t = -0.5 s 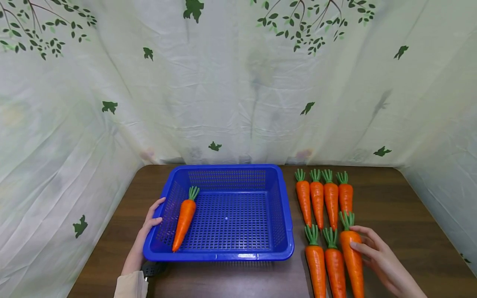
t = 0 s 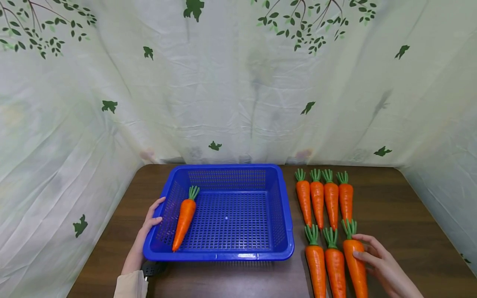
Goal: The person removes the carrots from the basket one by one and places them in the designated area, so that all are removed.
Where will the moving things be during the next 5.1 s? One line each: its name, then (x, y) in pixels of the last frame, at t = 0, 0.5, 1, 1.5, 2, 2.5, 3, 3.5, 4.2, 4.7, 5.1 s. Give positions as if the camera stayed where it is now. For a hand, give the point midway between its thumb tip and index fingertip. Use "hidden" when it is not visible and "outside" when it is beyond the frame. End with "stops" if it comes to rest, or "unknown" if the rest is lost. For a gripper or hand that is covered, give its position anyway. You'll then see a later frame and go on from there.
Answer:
right hand: (346, 242) (346, 252) (344, 257) (345, 254) (346, 242) (325, 224) (294, 211) (272, 206) (239, 201) (225, 197) (216, 197)

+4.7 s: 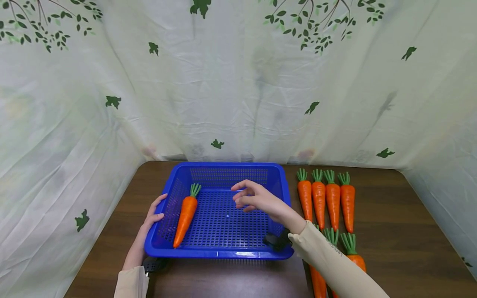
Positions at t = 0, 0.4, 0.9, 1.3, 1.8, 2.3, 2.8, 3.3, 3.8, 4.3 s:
right hand: (227, 195) (218, 195) (207, 194) (201, 194) (194, 197) (188, 203) (185, 205) (183, 206) (184, 203) (185, 196)

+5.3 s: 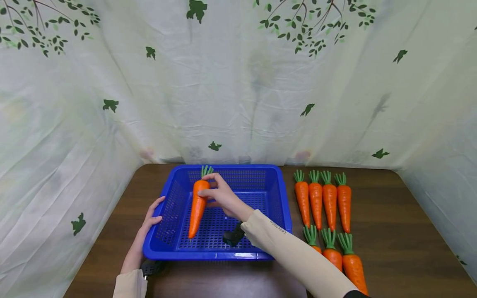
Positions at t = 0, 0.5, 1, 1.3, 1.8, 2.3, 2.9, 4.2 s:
orange toy carrot with green top: (199, 201) (208, 202) (220, 204) (227, 206) (238, 208) (250, 210) (268, 214) (309, 220)
right hand: (194, 186) (201, 186) (212, 187) (220, 186) (230, 188) (241, 190) (259, 194) (300, 199)

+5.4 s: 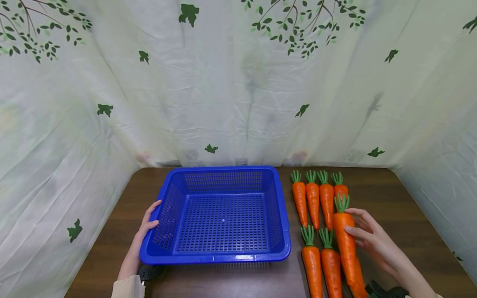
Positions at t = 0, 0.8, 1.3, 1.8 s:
orange toy carrot with green top: (346, 240) (364, 252) (370, 260) hidden
right hand: (338, 217) (356, 229) (360, 240) unknown

